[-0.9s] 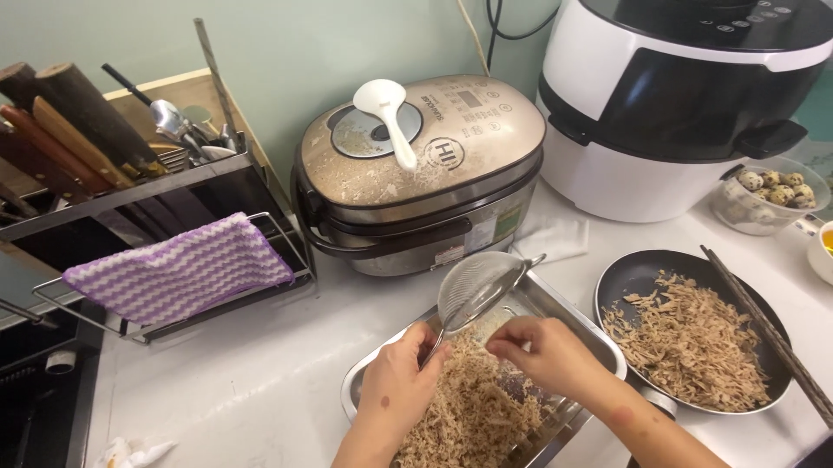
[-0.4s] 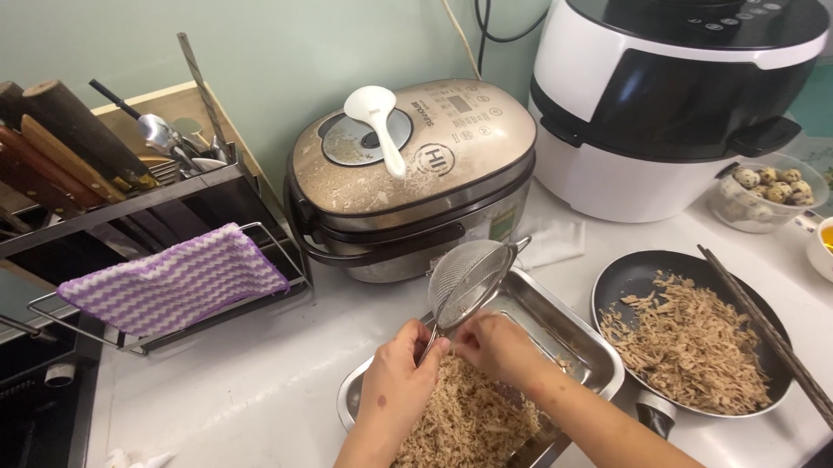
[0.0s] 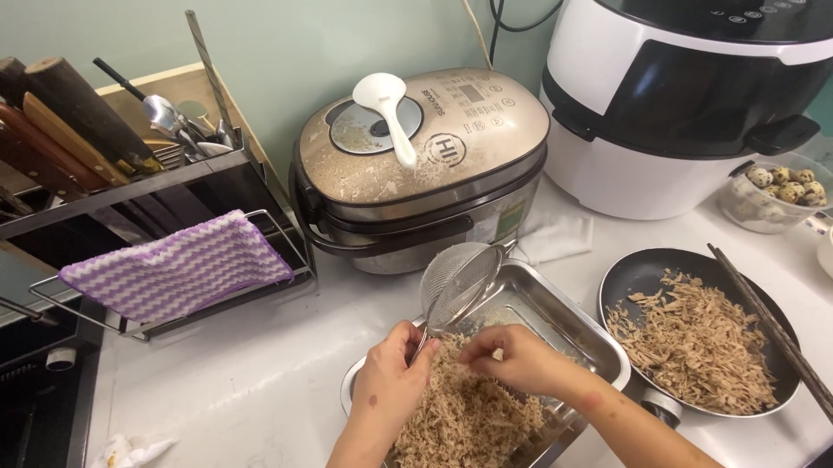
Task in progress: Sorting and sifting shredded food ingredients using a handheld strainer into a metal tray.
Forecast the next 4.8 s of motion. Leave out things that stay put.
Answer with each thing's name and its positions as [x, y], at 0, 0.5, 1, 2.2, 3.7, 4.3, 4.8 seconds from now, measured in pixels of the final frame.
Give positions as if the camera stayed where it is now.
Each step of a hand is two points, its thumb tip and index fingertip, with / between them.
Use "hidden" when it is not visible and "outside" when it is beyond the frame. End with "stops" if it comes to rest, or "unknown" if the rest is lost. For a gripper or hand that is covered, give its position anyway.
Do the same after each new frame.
mesh strainer with green handle: [459, 287] [470, 319] [487, 304] [487, 295] [507, 311] [541, 337] [557, 338]
pinch of shredded meat: hidden hidden hidden hidden hidden [640, 346] [558, 352]
left hand: [436, 342]/[426, 354] [456, 373]/[454, 385] [483, 362]/[484, 372] [483, 353]/[477, 369] [494, 366]/[490, 377] [524, 386]/[518, 399] [542, 386]/[534, 401]
right hand: [476, 367]/[464, 362] [487, 323]/[477, 316] [488, 306]/[493, 299] [488, 327]/[497, 319] [538, 291]/[521, 277] [619, 355]/[610, 343] [575, 356]/[547, 333]

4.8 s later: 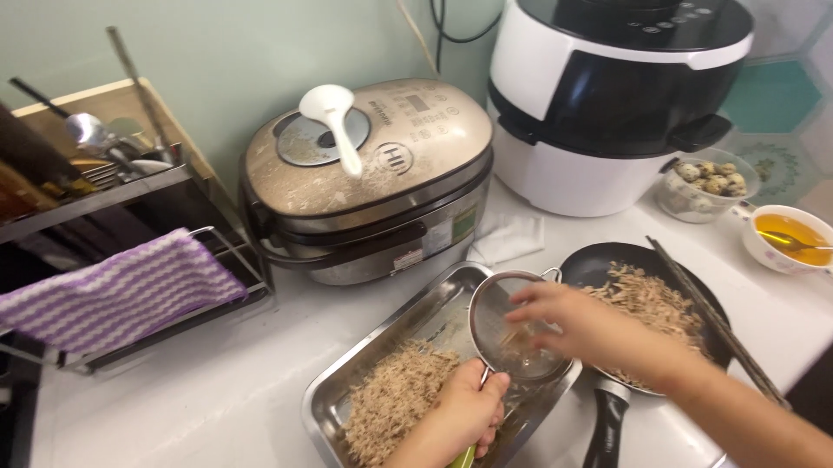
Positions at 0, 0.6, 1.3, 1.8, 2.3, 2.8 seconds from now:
mesh strainer with green handle: [518, 329] [456, 293] [455, 298] [458, 302] [481, 316] [470, 314]
pinch of shredded meat: [518, 341] [451, 301] [453, 315] [449, 320] [472, 340] [472, 334]
left hand: [506, 377]/[500, 391] [446, 342]/[448, 351] [446, 346]/[449, 354] [449, 356]/[449, 363] [470, 369]/[469, 378] [459, 367]/[463, 370]
right hand: [534, 344]/[507, 324] [478, 323]/[464, 314] [466, 335]/[457, 337] [462, 347]/[446, 336] [467, 327]/[457, 325] [482, 311]/[475, 314]

